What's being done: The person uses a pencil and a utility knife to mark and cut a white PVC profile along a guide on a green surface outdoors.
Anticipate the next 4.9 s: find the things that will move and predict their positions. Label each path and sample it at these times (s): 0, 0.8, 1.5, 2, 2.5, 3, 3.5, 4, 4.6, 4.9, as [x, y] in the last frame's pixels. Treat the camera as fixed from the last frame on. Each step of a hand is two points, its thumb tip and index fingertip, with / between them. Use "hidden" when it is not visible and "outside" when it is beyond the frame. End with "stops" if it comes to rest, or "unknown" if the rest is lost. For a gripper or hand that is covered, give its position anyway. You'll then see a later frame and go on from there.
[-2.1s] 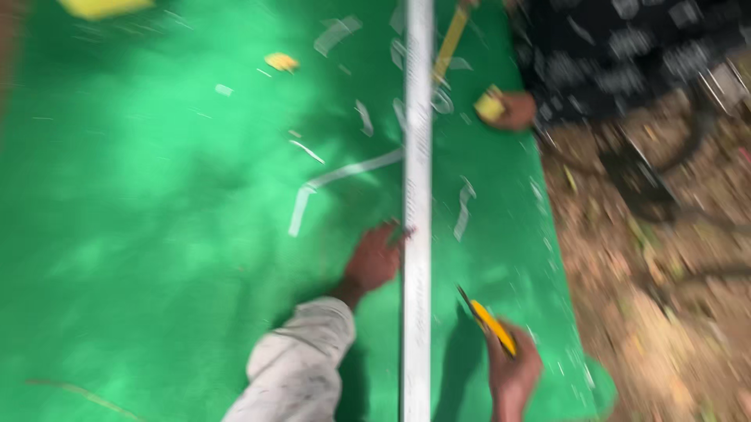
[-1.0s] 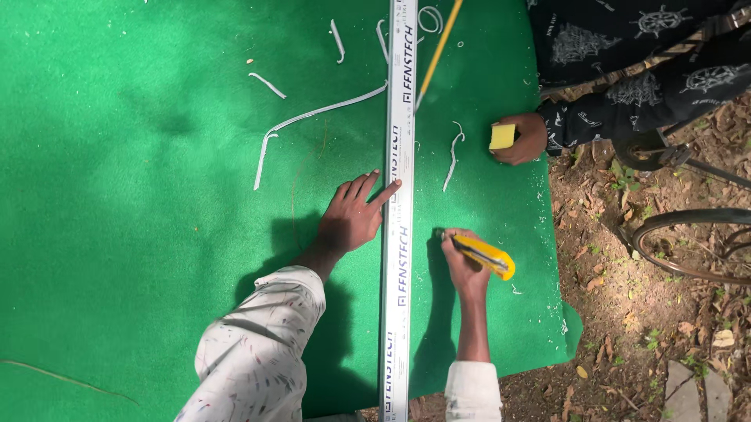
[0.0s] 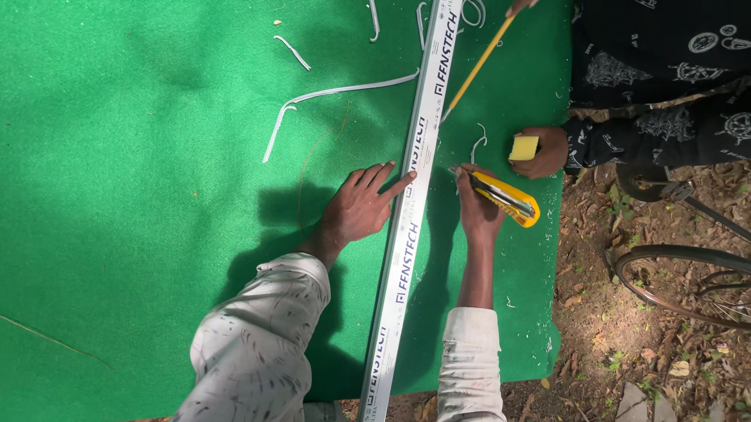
yellow utility knife: [502, 196] [483, 169] [471, 136] [468, 133] [469, 145] [469, 160] [466, 173] [462, 200] [465, 264] [461, 281]
left hand: [386, 201]/[413, 170] [383, 205]/[411, 174] [387, 207]/[412, 175] [388, 207]/[414, 174] [388, 206]/[414, 172] [391, 200]/[419, 167] [391, 192]/[418, 159] [390, 186]/[417, 155] [392, 186]/[411, 159] [389, 185]/[409, 161]
right hand: [463, 173]/[466, 167] [445, 161]/[449, 159] [443, 141]/[448, 140] [442, 144]/[450, 143] [443, 155]/[450, 152] [442, 168]/[449, 166] [442, 178]/[445, 177] [440, 209]/[439, 204] [437, 250]/[438, 248] [438, 268]/[438, 266]

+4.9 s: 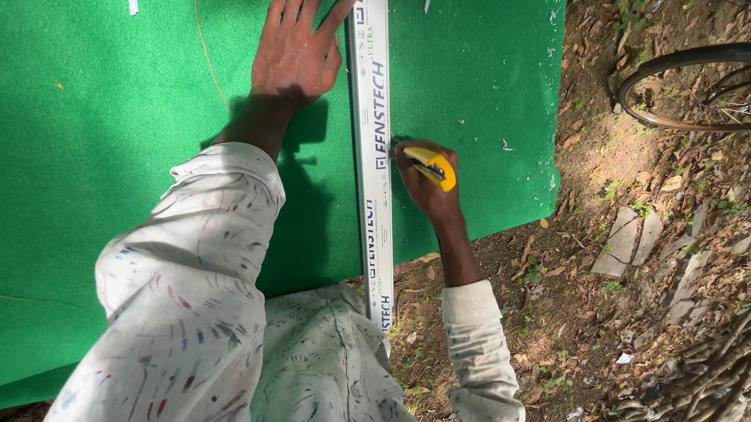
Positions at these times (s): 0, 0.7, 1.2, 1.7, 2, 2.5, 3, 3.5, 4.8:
yellow utility knife: [428, 165] [439, 215] outside outside outside outside outside [435, 1] [506, 20]
left hand: [328, 45]/[347, 0] [331, 47]/outside [333, 52]/outside [327, 50]/outside [332, 50]/outside [333, 49]/outside [334, 47]/outside [324, 41]/outside [329, 44]/outside
right hand: [400, 153]/[400, 150] [388, 194]/[390, 186] outside outside outside outside outside [398, 28]/[404, 20] [423, 11]/[425, 16]

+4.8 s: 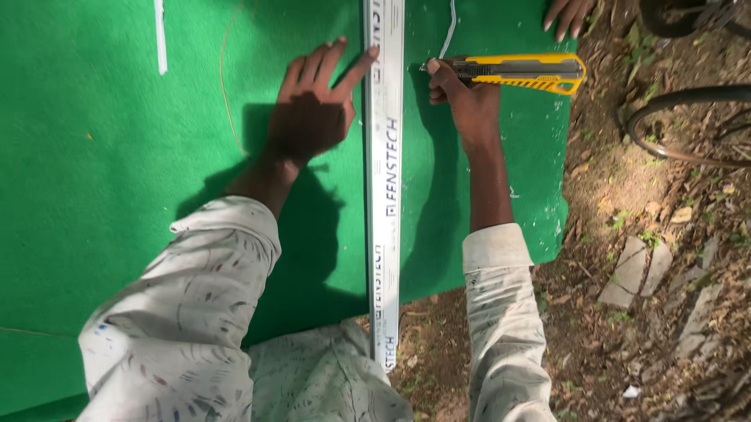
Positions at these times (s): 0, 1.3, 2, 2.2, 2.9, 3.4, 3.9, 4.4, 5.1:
yellow utility knife: [512, 71] [477, 11] [472, 15] [470, 18] [473, 33] [465, 91] [455, 130] [441, 201] [480, 5]
left hand: [344, 96]/[371, 49] [333, 104]/[356, 58] [332, 99]/[357, 56] [331, 96]/[355, 53] [331, 88]/[359, 42] [330, 84]/[358, 39] [327, 83]/[354, 36] [323, 75]/[349, 29] [329, 68]/[362, 23]
right hand: [433, 66]/[435, 69] [436, 27]/[428, 19] outside outside [408, 19]/[406, 11] [404, 79]/[402, 71] [396, 126]/[392, 119] [393, 196]/[387, 192] outside

